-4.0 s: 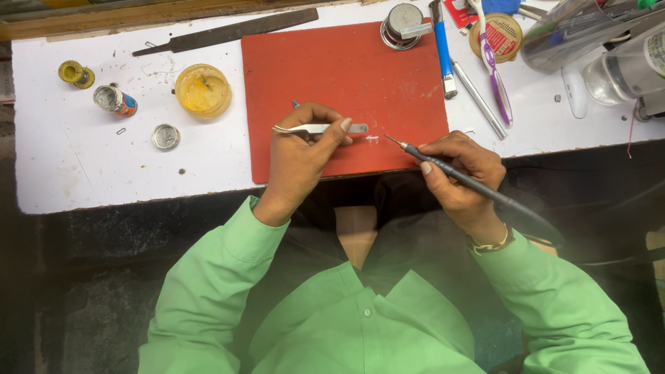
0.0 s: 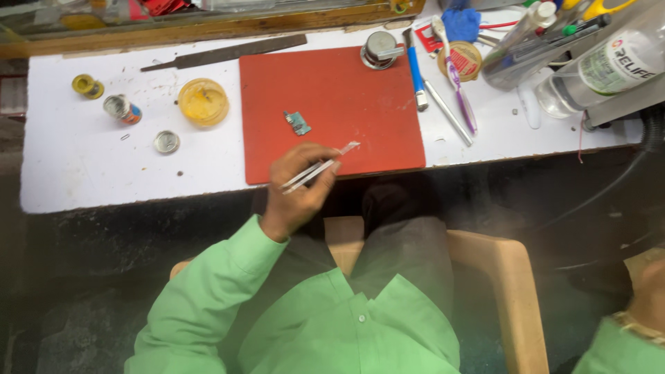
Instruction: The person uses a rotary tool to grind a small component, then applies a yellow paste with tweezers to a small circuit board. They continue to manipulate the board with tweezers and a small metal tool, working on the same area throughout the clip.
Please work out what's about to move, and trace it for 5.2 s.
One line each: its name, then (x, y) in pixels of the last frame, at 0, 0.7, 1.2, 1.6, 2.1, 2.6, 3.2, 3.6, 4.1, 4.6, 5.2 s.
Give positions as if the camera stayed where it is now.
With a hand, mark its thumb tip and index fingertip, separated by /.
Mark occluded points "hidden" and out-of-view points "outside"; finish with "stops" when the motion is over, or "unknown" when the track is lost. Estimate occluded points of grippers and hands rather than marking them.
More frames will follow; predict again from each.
curved metal tweezers: (318, 169) (376, 237) (433, 188) (405, 147) (398, 141) (397, 142) (393, 140) (406, 139) (420, 142) (434, 134) (441, 127)
small blue-green circuit board: (297, 124) (297, 124) (298, 121) (301, 123) (301, 126) (302, 125) (302, 125) (301, 125) (303, 128) (309, 133) hidden
tiny silver component: (353, 144) (353, 144) (353, 144) (353, 144) (353, 144) (353, 144) (354, 139) (358, 135) stops
left hand: (340, 170)/(337, 158) (382, 248)/(374, 232) (308, 135)/(283, 101) (309, 141)/(292, 111) (307, 141)/(298, 113) (307, 141)/(298, 114) (308, 140)/(299, 115) (306, 140)/(297, 115) (308, 142)/(299, 115) (316, 140)/(310, 121) (350, 133)/(345, 134)
right hand: (619, 237)/(629, 229) (385, 251)/(379, 220) (433, 203)/(424, 184) (411, 154)/(408, 135) (405, 146)/(404, 130) (405, 145)/(403, 132) (404, 144)/(403, 132) (407, 143)/(409, 130) (415, 147)/(419, 133) (430, 142)/(438, 131) (439, 127)/(458, 114)

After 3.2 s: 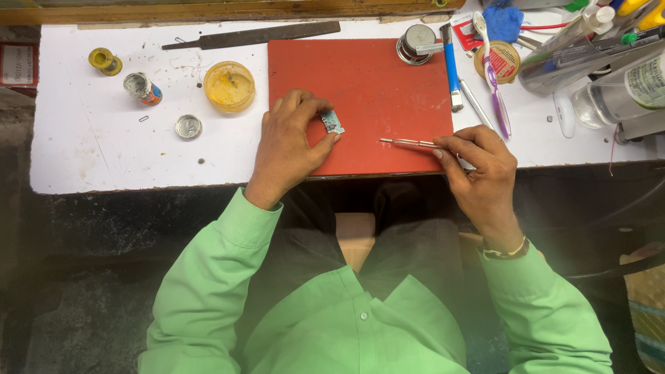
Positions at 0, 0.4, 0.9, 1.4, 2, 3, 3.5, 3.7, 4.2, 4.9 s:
curved metal tweezers: (426, 144) (438, 144) (456, 149) (474, 143) (478, 135) (478, 134) (467, 150) (469, 160) (470, 159) (387, 136)
round jar of yellow paste: (229, 87) (229, 87) (229, 87) (229, 87) (229, 87) (229, 87) (229, 87) (229, 87) (229, 87) (299, 95)
tiny silver component: (386, 140) (390, 136) (392, 134) (392, 134) (392, 134) (393, 127) stops
left hand: (336, 138)/(329, 110) (335, 138)/(328, 111) (337, 139)/(330, 110) (346, 138)/(342, 118) (382, 134)/(376, 134) (383, 120)/(380, 120) (334, 131)/(325, 93) (332, 138)/(320, 96) (274, 96)/(205, 66) (316, 119)/(268, 64)
right hand: (437, 149)/(438, 138) (440, 149)/(443, 135) (450, 154)/(457, 140) (469, 150)/(479, 140) (476, 135)/(498, 124) (477, 135)/(496, 119) (461, 154)/(480, 126) (463, 163)/(481, 131) (457, 158)/(457, 144) (377, 137)/(385, 128)

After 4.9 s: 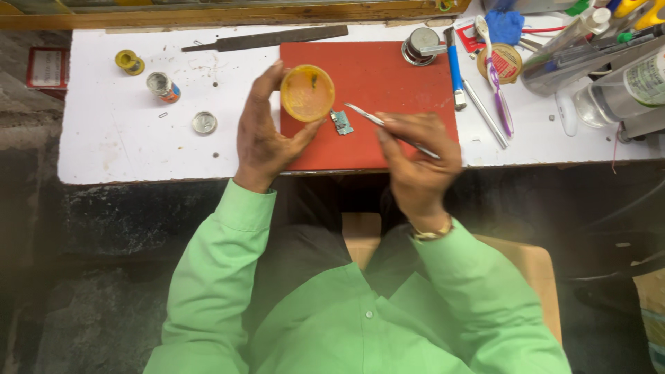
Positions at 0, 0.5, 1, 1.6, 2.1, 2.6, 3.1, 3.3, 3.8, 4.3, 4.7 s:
curved metal tweezers: (391, 129) (341, 120) (403, 120) (344, 124) (414, 128) (387, 146) (390, 144) (400, 157) (391, 156) (382, 158) (395, 149)
small blue-green circuit board: (342, 123) (342, 123) (342, 123) (342, 123) (342, 123) (342, 123) (345, 123) (356, 131) (352, 134) stops
round jar of yellow paste: (308, 93) (314, 99) (300, 87) (323, 108) (253, 75) (252, 85) stops
left hand: (324, 117)/(279, 63) (326, 124)/(292, 71) (319, 113)/(275, 60) (329, 135)/(301, 79) (281, 92)/(226, 59) (292, 98)/(259, 67) (347, 136)/(333, 106) (353, 139)/(348, 112) (350, 130)/(349, 112) stops
right hand: (381, 131)/(388, 121) (333, 117)/(333, 111) (404, 122)/(411, 110) (339, 123)/(339, 116) (412, 130)/(420, 119) (379, 143)/(380, 138) (386, 142)/(390, 138) (398, 157)/(403, 153) (390, 159)/(395, 156) (382, 161)/(386, 158) (391, 152)/(396, 144)

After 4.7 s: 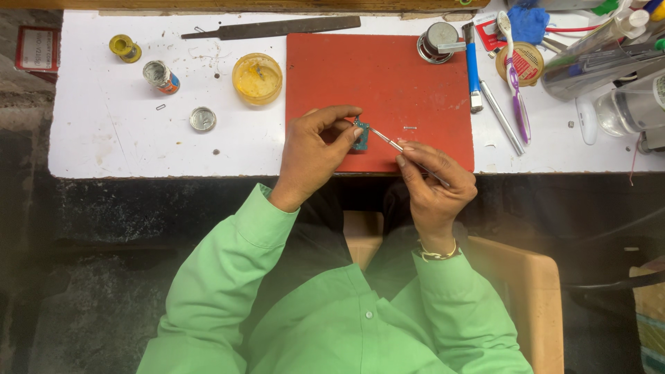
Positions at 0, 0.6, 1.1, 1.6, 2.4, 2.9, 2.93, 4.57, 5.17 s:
curved metal tweezers: (406, 154) (418, 150) (414, 156) (415, 158) (413, 154) (430, 161) (436, 161) (463, 146) (460, 146)
right hand: (402, 156)/(408, 148) (408, 152)/(416, 139) (407, 157)/(415, 146) (408, 159)/(416, 148) (405, 156)/(413, 145) (421, 161)/(430, 152) (425, 161)/(435, 152) (452, 148)/(461, 135) (449, 145)/(458, 132)

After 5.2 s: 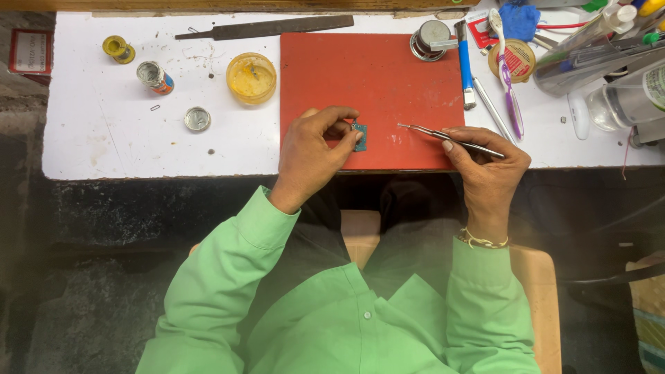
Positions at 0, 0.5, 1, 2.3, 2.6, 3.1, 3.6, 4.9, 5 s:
curved metal tweezers: (456, 142) (458, 142) (428, 157) (401, 162) (399, 163) (399, 169) (396, 169) (398, 171) (403, 172)
tiny silver component: (403, 126) (406, 123) (386, 133) (361, 135) (361, 135) (362, 136) (359, 135) hidden hidden
left hand: (357, 133)/(356, 116) (358, 130)/(354, 116) (350, 126)/(342, 123) (348, 126)/(344, 126) (349, 126)/(344, 126) (353, 130)/(345, 127) (352, 135)/(345, 126) (351, 136)/(351, 130) (350, 136)/(351, 130)
right hand: (444, 142)/(453, 128) (446, 143)/(456, 131) (418, 155)/(427, 146) (392, 161)/(398, 152) (391, 162)/(396, 153) (390, 166)/(395, 158) (387, 167)/(393, 161) (389, 170)/(395, 164) (393, 170)/(399, 164)

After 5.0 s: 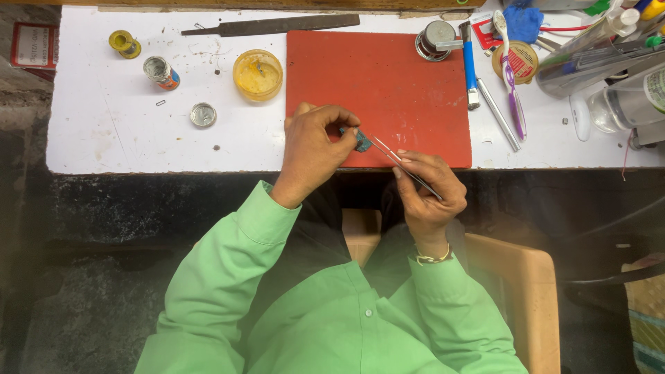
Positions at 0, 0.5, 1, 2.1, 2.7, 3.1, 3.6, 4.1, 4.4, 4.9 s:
curved metal tweezers: (407, 169) (402, 168) (401, 167) (404, 163) (403, 162) (403, 163) (403, 162) (407, 165) (422, 162) (425, 160)
left hand: (354, 133)/(355, 126) (354, 132)/(356, 126) (353, 132)/(356, 125) (353, 130)/(354, 111) stops
right hand: (396, 167)/(403, 160) (395, 165)/(400, 161) (394, 164)/(399, 159) (396, 162)/(401, 157) (395, 162)/(400, 157) (396, 162)/(401, 156) (396, 162)/(400, 157) (400, 162)/(406, 157) (414, 161)/(425, 153) (416, 159)/(428, 150)

